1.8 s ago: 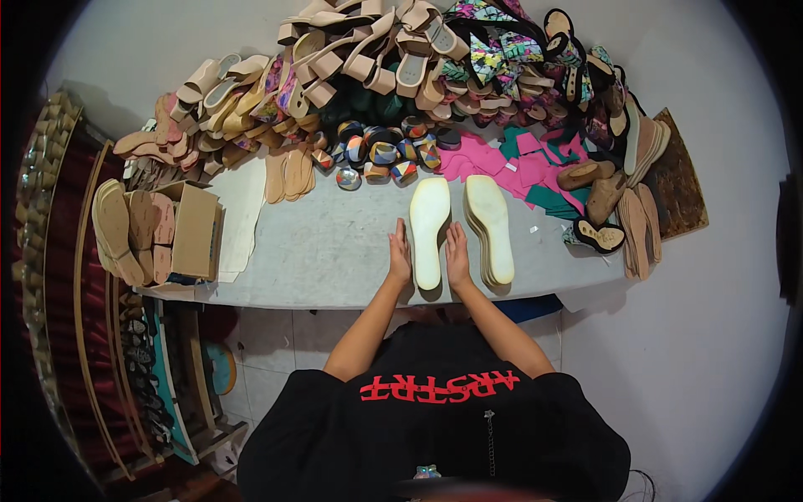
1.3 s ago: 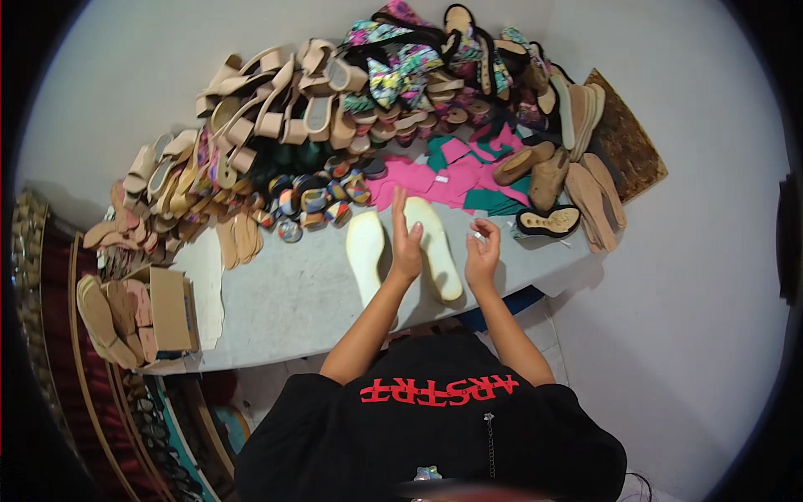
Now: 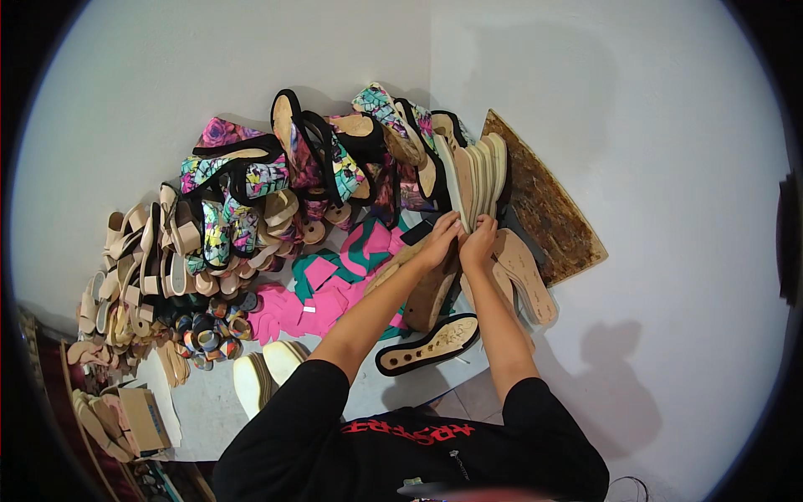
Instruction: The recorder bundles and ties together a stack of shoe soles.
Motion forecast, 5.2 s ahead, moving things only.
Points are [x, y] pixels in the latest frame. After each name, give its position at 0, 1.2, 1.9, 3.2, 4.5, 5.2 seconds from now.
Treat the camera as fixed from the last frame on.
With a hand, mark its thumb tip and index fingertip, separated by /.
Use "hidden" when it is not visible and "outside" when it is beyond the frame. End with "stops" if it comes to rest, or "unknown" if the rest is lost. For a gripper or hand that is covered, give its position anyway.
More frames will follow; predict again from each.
cream and tan shoe sole: [449, 182] [351, 261] [251, 366] [298, 375] [292, 378] [292, 378]
bunch of cream and tan shoe soles: [467, 183] [389, 262] [217, 406] [237, 404] [229, 407] [251, 407]
left hand: [456, 223]/[457, 214] [382, 292]/[401, 290] [244, 407]/[243, 392] [248, 397]/[248, 382] [233, 405]/[233, 394] [251, 403]/[247, 393]
right hand: [462, 226]/[481, 220] [413, 305]/[418, 298] [279, 412]/[277, 386] [313, 405]/[319, 390] [274, 410]/[275, 397] [278, 401]/[282, 395]

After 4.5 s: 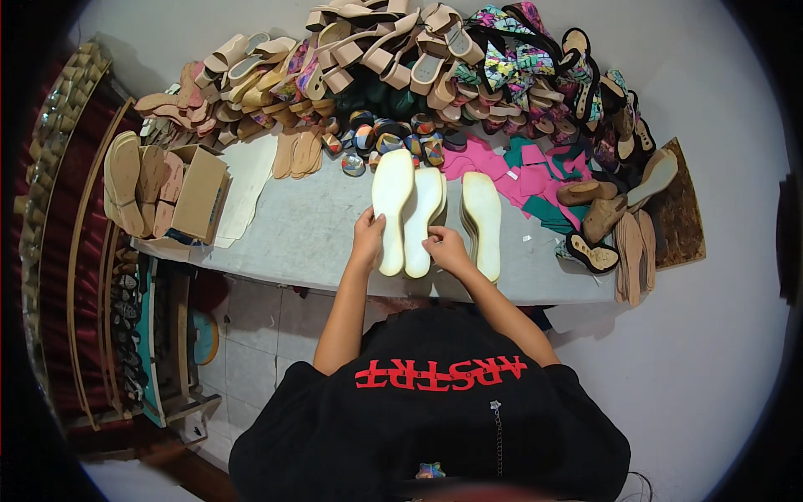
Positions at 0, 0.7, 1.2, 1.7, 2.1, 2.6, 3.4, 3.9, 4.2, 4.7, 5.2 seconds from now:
bunch of cream and tan shoe soles: [393, 210] [419, 222] [417, 223] [419, 221] [417, 223] [416, 208] stops
cream and tan shoe sole: [655, 178] [655, 178] [655, 178] [655, 178] [655, 178] [655, 178] [655, 178] [655, 178] [649, 174] [646, 167] [639, 166]
left hand: [385, 214]/[386, 206] [410, 222]/[402, 213] [404, 208]/[401, 201] [403, 199]/[408, 194] [394, 199]/[408, 190] [392, 195]/[405, 187] [594, 221]/[596, 193] [638, 202]/[633, 176] [638, 207]/[631, 178] [640, 198]/[637, 182] [634, 190]/[631, 181]
right hand: [424, 243]/[427, 233] [432, 237]/[434, 235] [434, 224]/[448, 212] [438, 206]/[448, 201] [439, 212]/[449, 207] [439, 215]/[452, 211] [607, 231]/[621, 230] [634, 221]/[644, 218] [631, 226]/[640, 224] [630, 225]/[638, 224] [631, 205]/[634, 202]

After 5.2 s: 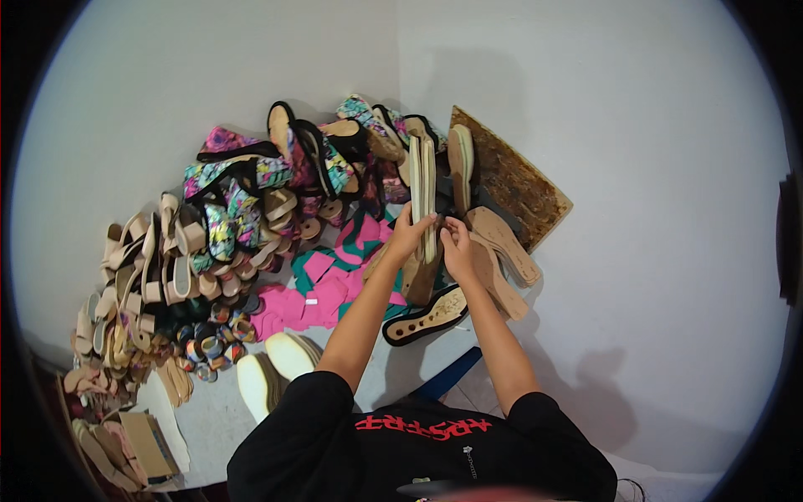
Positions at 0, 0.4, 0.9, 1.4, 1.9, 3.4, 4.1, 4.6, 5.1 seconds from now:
cream and tan shoe sole: [432, 195] [383, 243] [330, 289] [309, 314] [298, 355] [308, 359] [298, 379] stops
cream and tan shoe sole: [424, 195] [373, 244] [306, 296] [261, 337] [228, 391] [237, 404] [242, 407] [259, 405] [256, 402]
cream and tan shoe sole: [415, 192] [367, 242] [294, 296] [240, 329] [204, 381] [208, 397] [214, 396] [209, 413] [230, 408]
left hand: [432, 215]/[426, 206] [388, 258]/[383, 248] [308, 304]/[328, 295] [264, 342]/[285, 336] [242, 390]/[246, 379] [243, 406]/[241, 394] [247, 407]/[247, 396] [217, 411]/[230, 412] [241, 409]/[245, 405]
right hand: [442, 231]/[447, 220] [396, 252]/[391, 247] [346, 296]/[339, 287] [329, 319]/[321, 305] [315, 383]/[321, 347] [324, 385]/[328, 353] [280, 398]/[281, 375] [285, 406]/[283, 393] [284, 408]/[284, 396]

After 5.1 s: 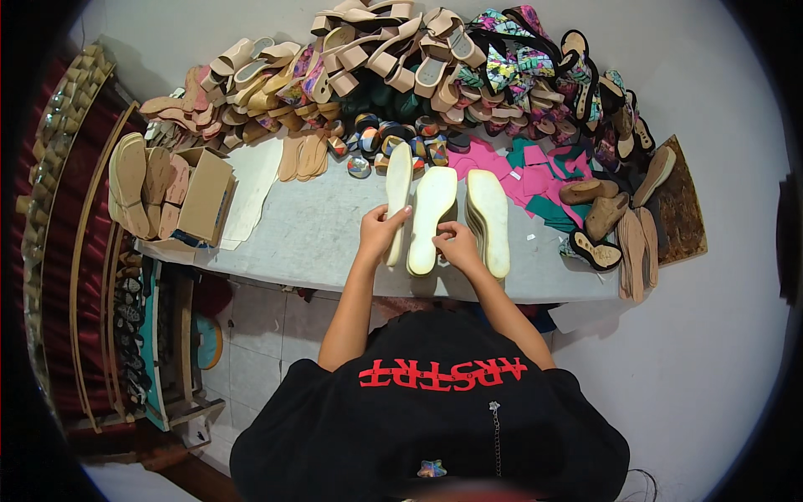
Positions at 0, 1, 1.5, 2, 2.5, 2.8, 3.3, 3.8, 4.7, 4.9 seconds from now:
cream and tan shoe sole: [398, 201] [494, 217] [491, 218] [492, 208] [492, 208] [492, 208] [492, 208] [492, 208] hidden hidden
cream and tan shoe sole: [655, 176] [655, 176] [655, 176] [655, 176] [655, 176] [659, 177] [654, 171] [650, 162] [508, 174] [516, 190]
cream and tan shoe sole: hidden hidden hidden hidden [654, 169] [651, 170] [648, 165] [660, 165] [453, 164] [421, 182]
left hand: [407, 210]/[402, 212] [455, 217]/[449, 203] [484, 259]/[471, 224] [503, 225]/[477, 192] [578, 234]/[568, 200] [608, 235]/[599, 205] [626, 224]/[617, 200] [624, 191]/[616, 177] [456, 175]/[456, 170] [420, 192]/[415, 185]
right hand: [435, 240]/[440, 230] [509, 220]/[506, 210] [506, 222]/[511, 212] [515, 219]/[520, 210] [613, 213]/[620, 207] [629, 197]/[654, 203] [634, 191]/[649, 196] [644, 184]/[644, 179] [504, 207]/[505, 186] [512, 215]/[515, 200]

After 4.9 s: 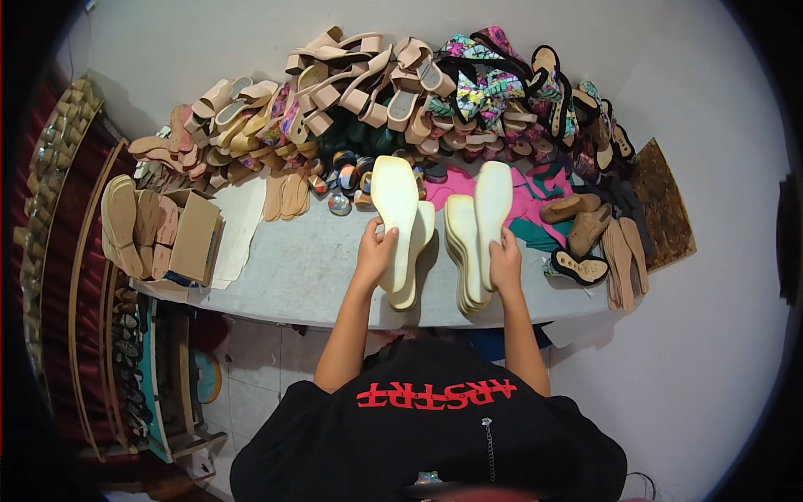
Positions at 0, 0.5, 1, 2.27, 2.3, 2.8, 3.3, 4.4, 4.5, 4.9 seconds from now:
cream and tan shoe sole: [492, 218] [420, 241] [412, 243] [409, 250] stops
cream and tan shoe sole: [397, 220] [369, 245] [368, 251] [469, 239] [474, 241] stops
left hand: [396, 229]/[392, 222] [371, 251]/[364, 242] [368, 255]/[364, 246] [426, 248]/[426, 236] [422, 245]/[421, 233] [407, 250]/[392, 230] [388, 254]/[398, 248] [376, 253]/[372, 244] [385, 249]/[374, 238] [373, 237]/[366, 233]
right hand: [490, 243]/[493, 228] [400, 278]/[440, 246] [398, 275]/[430, 246] [484, 250]/[489, 236] [488, 251]/[492, 237] [489, 257]/[498, 243] [424, 254]/[422, 258] [501, 241]/[492, 239] [515, 239]/[509, 238] [486, 241]/[500, 230]

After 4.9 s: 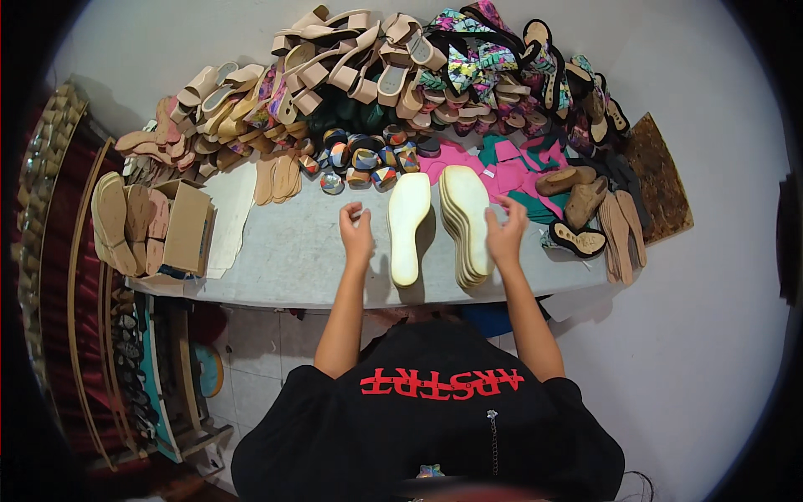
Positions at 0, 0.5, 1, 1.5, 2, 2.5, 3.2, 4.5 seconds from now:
thin grey string: hidden hidden hidden hidden hidden hidden [379, 53] [298, 230]
left hand: [370, 212]/[363, 209] [386, 228]/[395, 241] [394, 227]/[396, 232] [406, 226]/[411, 234] [413, 225]/[392, 236] [385, 203]/[379, 208] [384, 93]/[361, 64] [235, 245]/[235, 246]
right hand: [486, 213]/[500, 202] [404, 245]/[420, 248] [400, 245]/[410, 247] [408, 242]/[405, 248] [429, 225]/[449, 217] [428, 43]/[446, 31] [399, 45]/[379, 46] [401, 221]/[412, 221]

